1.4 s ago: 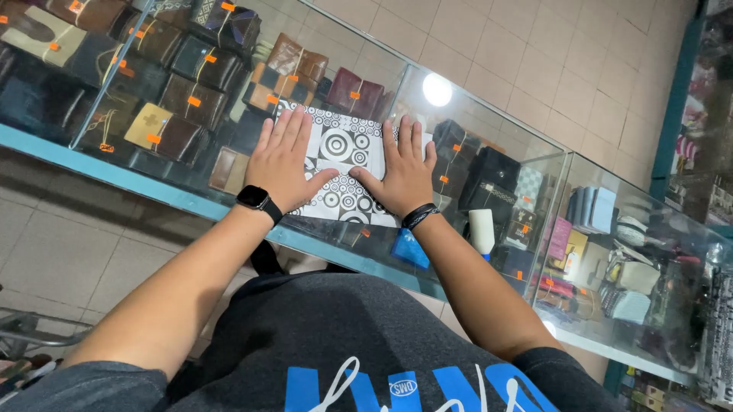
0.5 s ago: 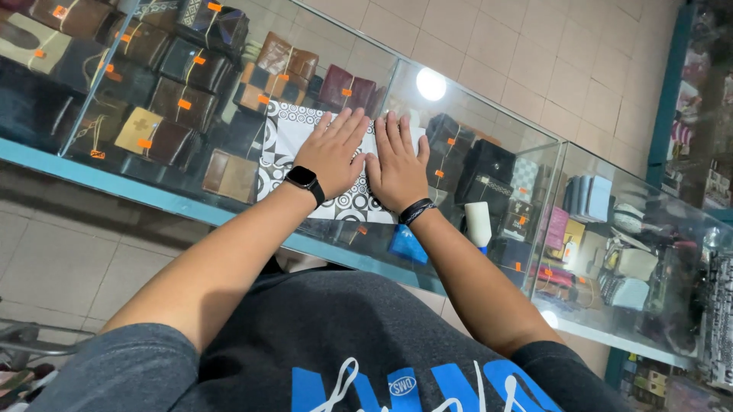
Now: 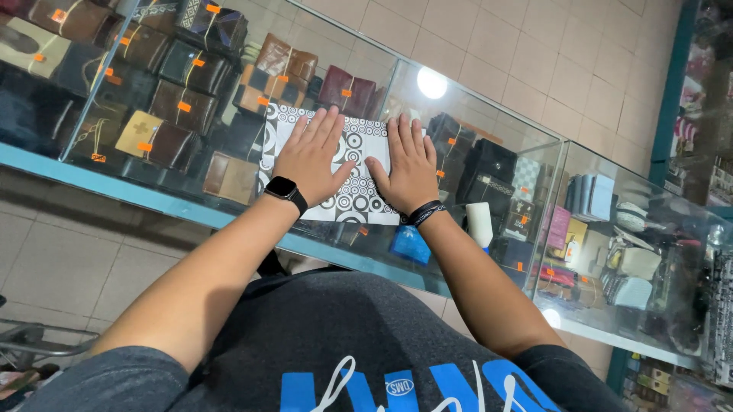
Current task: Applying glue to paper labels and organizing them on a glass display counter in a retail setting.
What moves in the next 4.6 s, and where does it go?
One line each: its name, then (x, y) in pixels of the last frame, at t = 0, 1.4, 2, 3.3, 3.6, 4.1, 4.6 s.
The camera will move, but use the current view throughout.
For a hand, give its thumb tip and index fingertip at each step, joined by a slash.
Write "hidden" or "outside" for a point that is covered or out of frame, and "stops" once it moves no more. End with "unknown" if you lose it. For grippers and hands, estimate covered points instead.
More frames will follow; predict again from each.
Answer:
left hand: (354, 163)/(342, 119) (324, 163)/(299, 114) (326, 160)/(296, 114) (308, 153)/(280, 106) (295, 154)/(284, 112) (278, 164)/(281, 126) (341, 208)/(348, 174)
right hand: (367, 159)/(390, 120) (324, 157)/(346, 115) (345, 162)/(381, 117) (369, 156)/(412, 121) (371, 165)/(410, 121) (377, 170)/(413, 124) (334, 215)/(343, 167)

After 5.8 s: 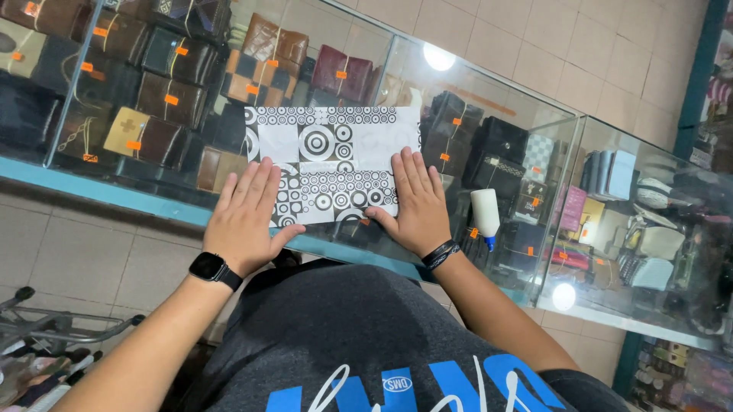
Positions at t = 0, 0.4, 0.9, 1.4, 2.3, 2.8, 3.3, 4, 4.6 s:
black-and-white patterned paper envelope: (333, 165) (333, 165) (333, 165) (335, 161) (303, 142) (254, 207) (104, 188) outside outside
left hand: (303, 229)/(277, 170) (297, 228)/(274, 169) (295, 225)/(274, 170) (337, 229)/(345, 197) (247, 191)/(197, 155) (248, 248)/(245, 247) (77, 270)/(73, 269) outside outside
right hand: (364, 212)/(394, 156) (371, 207)/(409, 157) (391, 199)/(441, 160) (413, 192)/(435, 161) (358, 265)/(355, 212) (335, 299)/(320, 284) (235, 222)/(236, 163) (55, 200)/(69, 192) (71, 163)/(87, 162)

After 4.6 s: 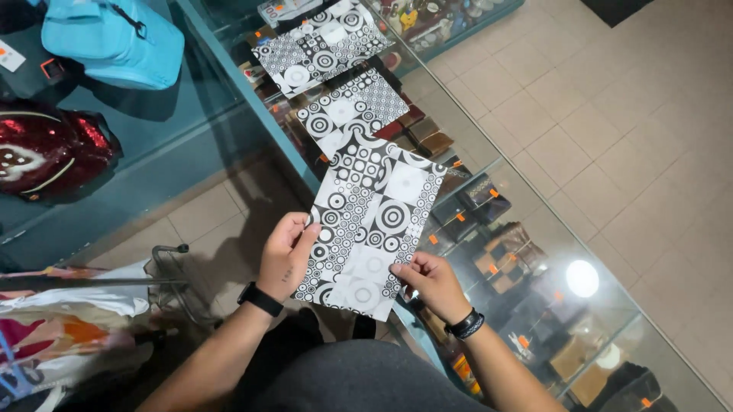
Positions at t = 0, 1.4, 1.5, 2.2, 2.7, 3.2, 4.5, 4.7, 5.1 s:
black-and-white patterned paper envelope: (369, 223) (321, 42) (324, 42) (330, 42) (335, 4) (318, 26) (294, 60) stops
left hand: (316, 226)/(316, 228) (331, 59)/(330, 53) (326, 50)/(327, 51) (307, 22)/(300, 12) outside outside (286, 81)/(270, 37) (286, 85)/(269, 36) (281, 93)/(264, 39)
right hand: (396, 269)/(401, 271) (337, 39)/(350, 55) (346, 50)/(360, 65) (341, 19)/(350, 27) (333, 10)/outside (328, 38)/(332, 59) (268, 47)/(281, 18) (273, 45)/(288, 13) (283, 34)/(305, 3)

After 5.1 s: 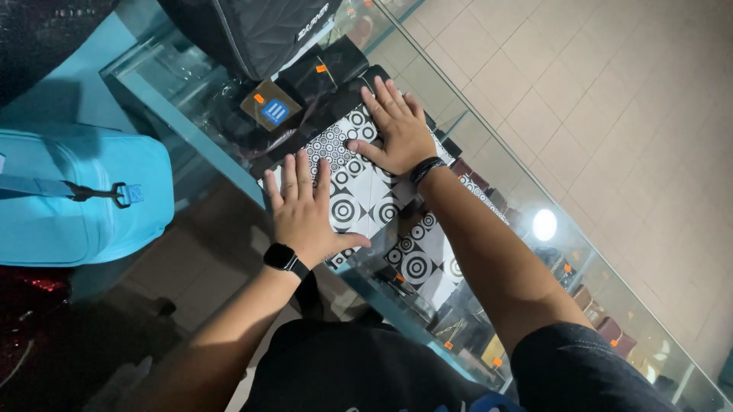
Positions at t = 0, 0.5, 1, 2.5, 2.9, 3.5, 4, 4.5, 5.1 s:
left hand: (371, 244)/(323, 161) (365, 258)/(318, 174) (369, 251)/(322, 172) (401, 251)/(399, 212) outside outside outside outside outside
right hand: (346, 148)/(363, 89) (340, 192)/(347, 135) (387, 168)/(402, 125) outside outside outside outside outside outside

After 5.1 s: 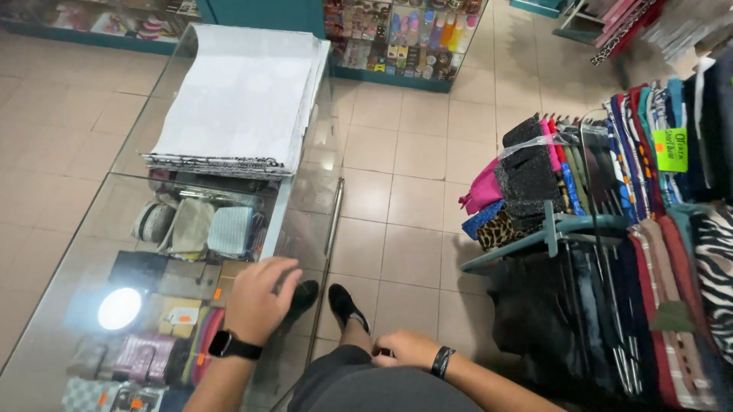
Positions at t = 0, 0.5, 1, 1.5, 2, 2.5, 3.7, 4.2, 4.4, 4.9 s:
large stack of wrapping paper sheets: (240, 101) (240, 101) (240, 101) (235, 92) (238, 93) (229, 88) (213, 79) (205, 81) (211, 88) (212, 95)
small bundle of cut wrapping paper sheets: hidden hidden hidden hidden hidden hidden (286, 56) (278, 57) (269, 36) outside
left hand: (299, 275)/(299, 265) (301, 119)/(274, 96) (308, 118)/(278, 103) (296, 111)/(276, 99) (280, 101)/(273, 96) (277, 95)/(269, 96) (260, 89)/(242, 84) (248, 86)/(236, 81) (247, 87)/(237, 86) (270, 93)/(237, 78)
right hand: (372, 359)/(375, 358) (358, 223)/(361, 225) (335, 128)/(334, 135) (323, 97)/(316, 101) (312, 99)/(304, 103) (315, 96)/(306, 97) (292, 138)/(268, 101) (296, 117)/(289, 119) (288, 76)/(277, 77) outside

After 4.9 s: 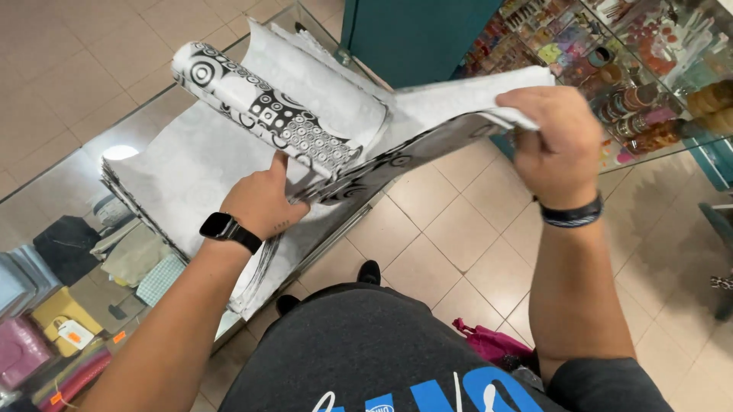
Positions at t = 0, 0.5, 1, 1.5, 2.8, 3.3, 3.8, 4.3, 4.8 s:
large stack of wrapping paper sheets: (235, 160) (253, 148) (278, 137) (282, 152) stops
small bundle of cut wrapping paper sheets: (435, 126) (612, 130) (627, 123) (589, 114) outside outside outside outside outside
single cut sheet of wrapping paper: hidden hidden hidden hidden outside outside (26, 360) (24, 332) outside
left hand: (301, 204)/(283, 149) (356, 166)/(336, 132) (384, 139)/(372, 104) (354, 137)/(358, 124) outside outside outside outside outside
right hand: (528, 110)/(500, 104) outside (679, 140)/(670, 143) (637, 129)/(629, 131) (133, 382)/(119, 384) outside (29, 311)/(36, 292) (18, 296)/(17, 287) outside

